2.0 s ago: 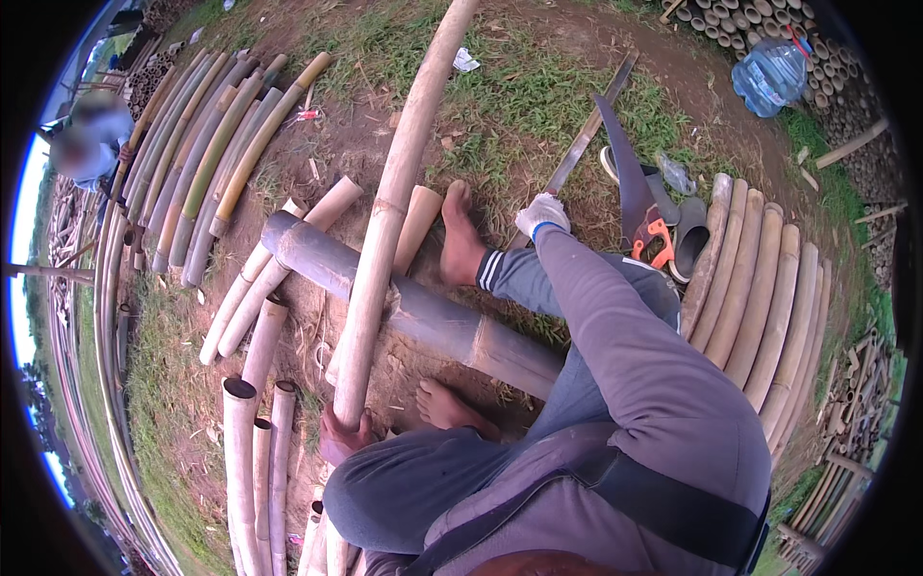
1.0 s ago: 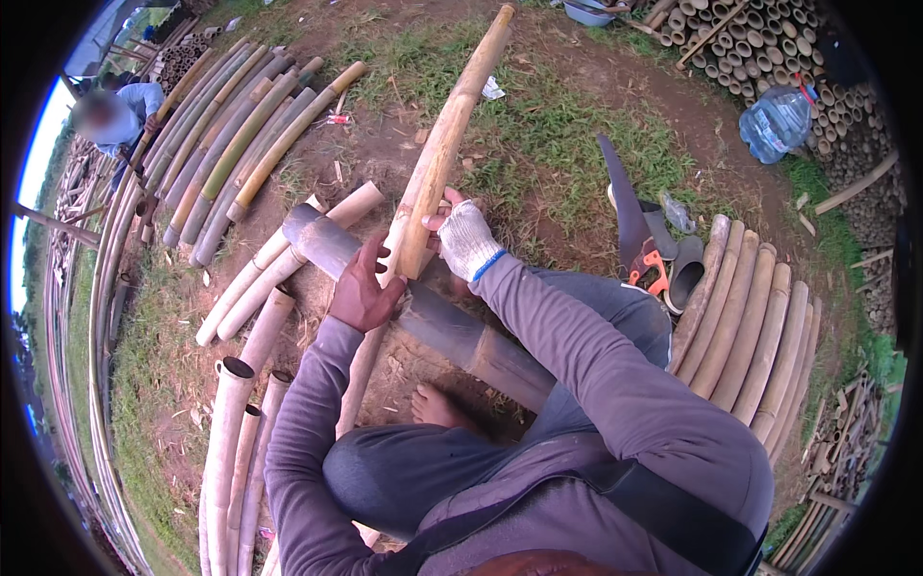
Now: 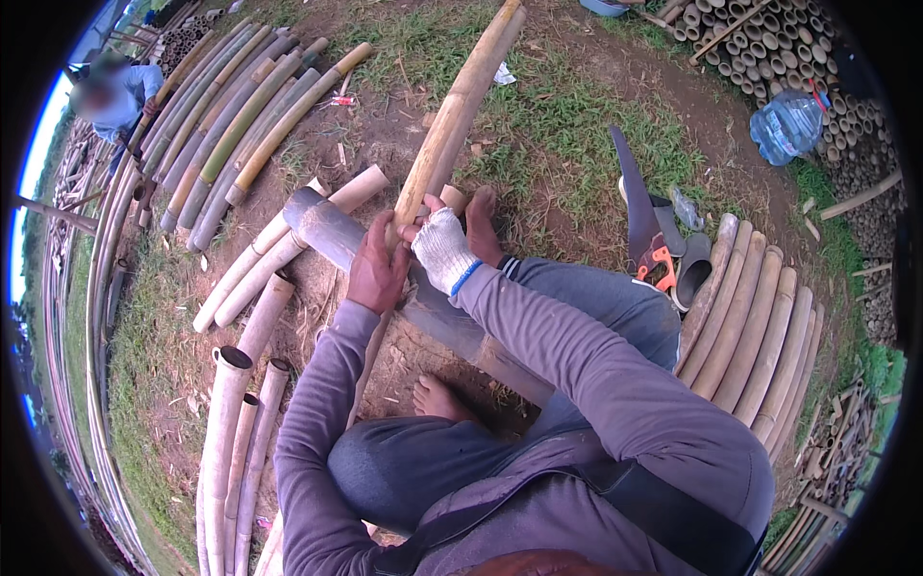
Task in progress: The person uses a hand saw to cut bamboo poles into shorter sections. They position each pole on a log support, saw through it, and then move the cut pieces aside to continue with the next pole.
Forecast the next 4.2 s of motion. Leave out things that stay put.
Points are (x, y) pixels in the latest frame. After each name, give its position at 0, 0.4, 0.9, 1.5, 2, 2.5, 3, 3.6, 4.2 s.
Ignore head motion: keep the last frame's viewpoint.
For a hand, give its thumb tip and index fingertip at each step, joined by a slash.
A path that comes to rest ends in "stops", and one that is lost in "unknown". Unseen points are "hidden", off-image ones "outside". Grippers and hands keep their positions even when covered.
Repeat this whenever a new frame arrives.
long bamboo pole: (384, 317) (389, 294) (369, 325) (368, 320) (376, 311) stops
flat yellow bamboo strip: (450, 115) (429, 137) (416, 167) (422, 159) (429, 146) stops
hand saw with orange handle: (642, 219) (642, 219) (642, 219) (647, 215) (627, 295) (516, 336) (503, 331) (520, 334) (473, 325)
left hand: (402, 246)/(387, 212) (388, 239)/(371, 216) (393, 244)/(378, 235) (398, 243)/(378, 234) (397, 241)/(378, 225) stops
right hand: (397, 228)/(411, 199) (603, 240)/(607, 220) (539, 243)/(520, 247) (676, 265)/(679, 255) (726, 334)/(722, 317) (570, 371)/(584, 353) (555, 372)/(567, 358) (567, 373)/(577, 364) (527, 353)/(539, 342)

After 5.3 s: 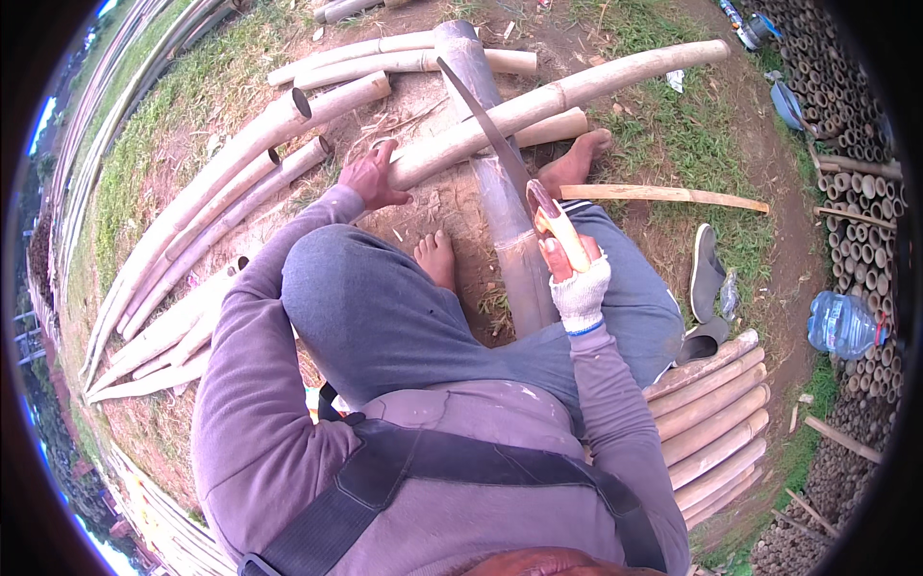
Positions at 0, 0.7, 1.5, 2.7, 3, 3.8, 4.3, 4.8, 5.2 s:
long bamboo pole: (425, 158) (397, 165) (390, 173) (396, 174) (390, 174) (396, 172) (407, 167) (392, 174) (389, 173)
hand saw with orange handle: (519, 173) (480, 179) (493, 201) (470, 168) (497, 217) (473, 158) (511, 209) (517, 236) (491, 195)
left hand: (407, 197)/(392, 147) (386, 195)/(378, 157) (386, 196)/(376, 166) stops
right hand: (549, 242)/(560, 242) (516, 246)/(534, 218) (529, 268)/(539, 243) (510, 228)/(520, 205) (535, 296)/(550, 265) (512, 220)/(526, 197) (533, 274)/(545, 247) (554, 311)/(567, 275) (534, 266)/(547, 238)

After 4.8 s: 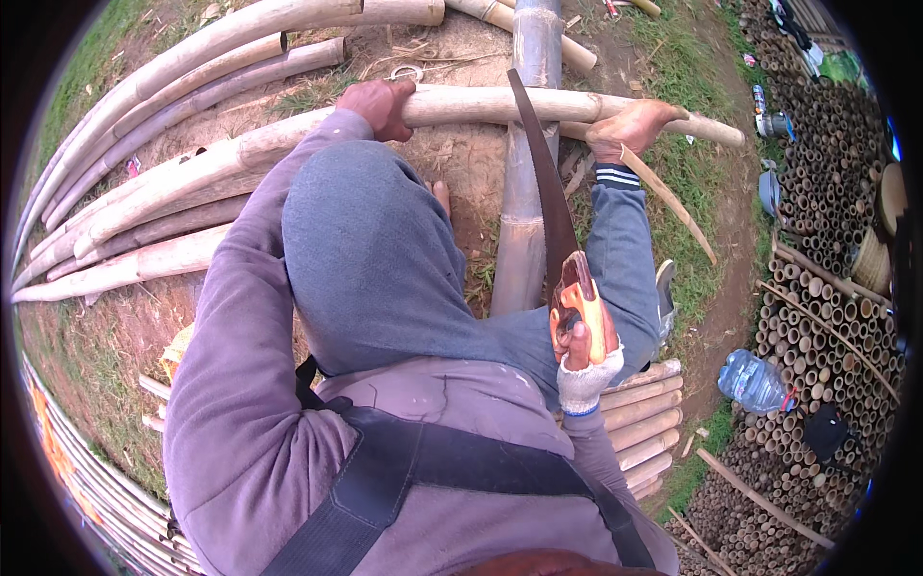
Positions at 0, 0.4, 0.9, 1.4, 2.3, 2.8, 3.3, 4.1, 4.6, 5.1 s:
hand saw with orange handle: (558, 223) (546, 174) (539, 132) (537, 102) (546, 193) (553, 224) (556, 231) (538, 100) (539, 153) (546, 201)
right hand: (578, 306)/(589, 275) (569, 258)/(580, 234) (562, 207)/(572, 188) (556, 177)/(565, 162) (567, 266)/(577, 244) (574, 302)/(585, 272) (575, 312)/(586, 281) (557, 163)/(568, 149) (563, 225)/(571, 207) (562, 271)/(573, 247)

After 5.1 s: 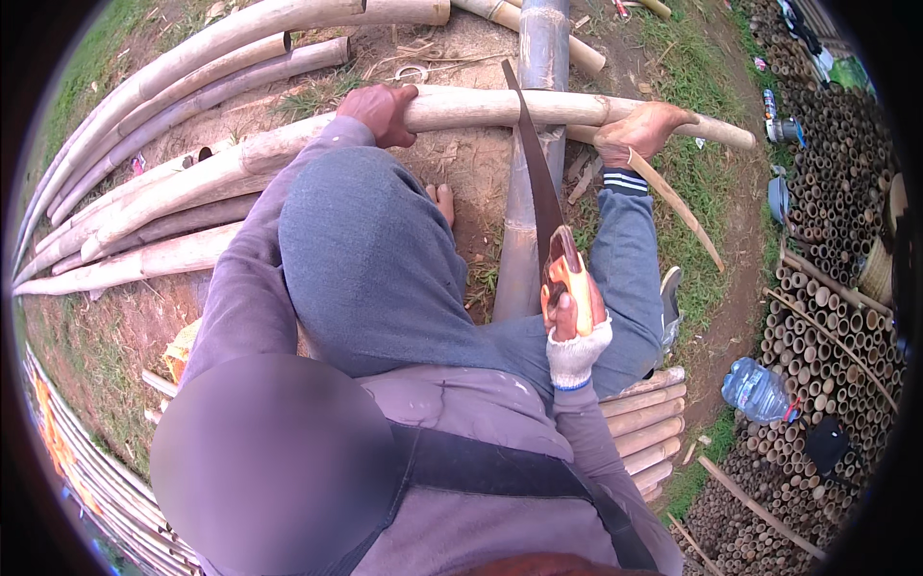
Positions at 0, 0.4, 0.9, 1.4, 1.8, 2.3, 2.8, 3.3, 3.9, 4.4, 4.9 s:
long bamboo pole: (424, 107) (417, 107) (414, 107) (431, 104) (425, 106) (421, 109) (415, 113) (415, 112) (412, 111) (403, 112) (364, 118)
hand saw with orange handle: (547, 206) (546, 211) (534, 167) (541, 122) (533, 123) (538, 177) (546, 219) (551, 232) (544, 209) (549, 207) (552, 192)
right hand: (563, 278)/(575, 253) (565, 295)/(578, 269) (564, 237)/(577, 215) (550, 178)/(557, 162) (553, 193)/(563, 176) (558, 244)/(570, 221) (567, 293)/(578, 268) (568, 302)/(581, 276) (567, 278)/(580, 252) (568, 275)/(581, 248) (564, 252)/(580, 226)

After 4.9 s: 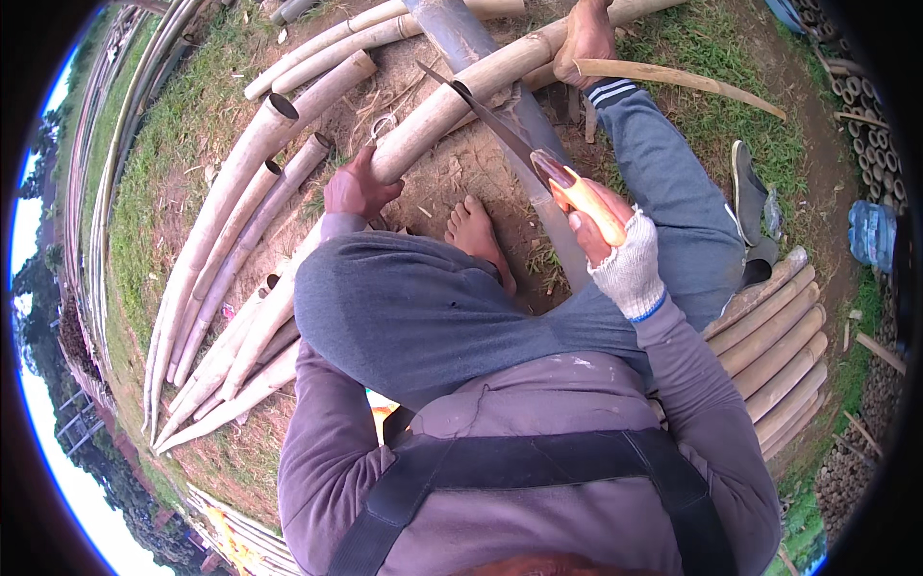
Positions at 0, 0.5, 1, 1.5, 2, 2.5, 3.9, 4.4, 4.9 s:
long bamboo pole: (353, 194) (341, 202) (476, 202) (476, 202) (476, 202) (476, 202) (308, 262) (302, 187) (435, 174)
short bamboo section: (555, 40) (555, 40) (555, 40) (598, 24) (715, 108) (797, 433) (794, 344) stops
hand saw with orange handle: (531, 158) (536, 137) (772, 177) (743, 236) (736, 190) stops
left hand: (399, 183)/(373, 148) (401, 184)/(373, 150) (441, 125)/(409, 95) (508, 92)/(487, 69) (619, 135)/(585, 142) (554, 174)/(577, 137) (418, 199)/(417, 165) (363, 168)/(334, 106) (376, 231)/(361, 194)
right hand: (570, 210)/(575, 174) (607, 216)/(615, 186) (816, 249)/(796, 237) (739, 238)/(747, 240) (718, 92)/(683, 92) (838, 390)/(830, 387) (772, 455)/(781, 462) (570, 202)/(580, 161) (620, 14)/(609, 23)

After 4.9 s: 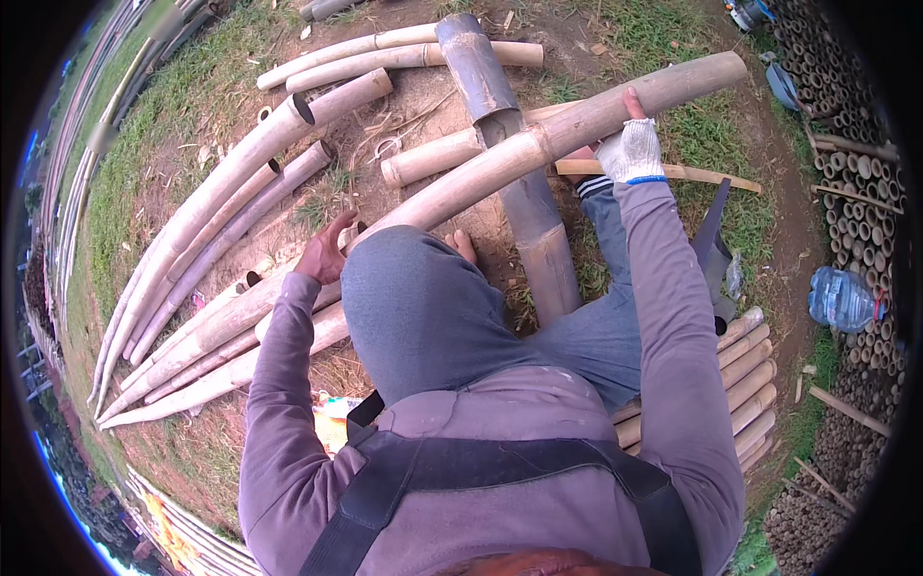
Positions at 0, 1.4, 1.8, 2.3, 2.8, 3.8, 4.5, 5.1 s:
long bamboo pole: (433, 206) (438, 180) (461, 118) (442, 62) (489, 139) (478, 138) (501, 138) (480, 148)
flat yellow bamboo strip: (678, 173) (678, 173) (678, 173) (678, 173) (678, 173) (640, 115) (618, 63) (602, 70)
left hand: (368, 250)/(357, 211) (347, 246)/(344, 219) (411, 223)/(398, 190) (232, 167)/(125, 103) (375, 225)/(356, 178) (465, 179)/(458, 122) (538, 110)/(533, 76) (537, 106)/(529, 84)
right hand: (630, 90)/(617, 93) (521, 139)/(519, 149) (512, 19)/(527, 19) (633, 75)/(647, 33) (646, 120)/(681, 101) (607, 129)/(606, 116) (588, 77)/(590, 73) (591, 75)/(591, 72)

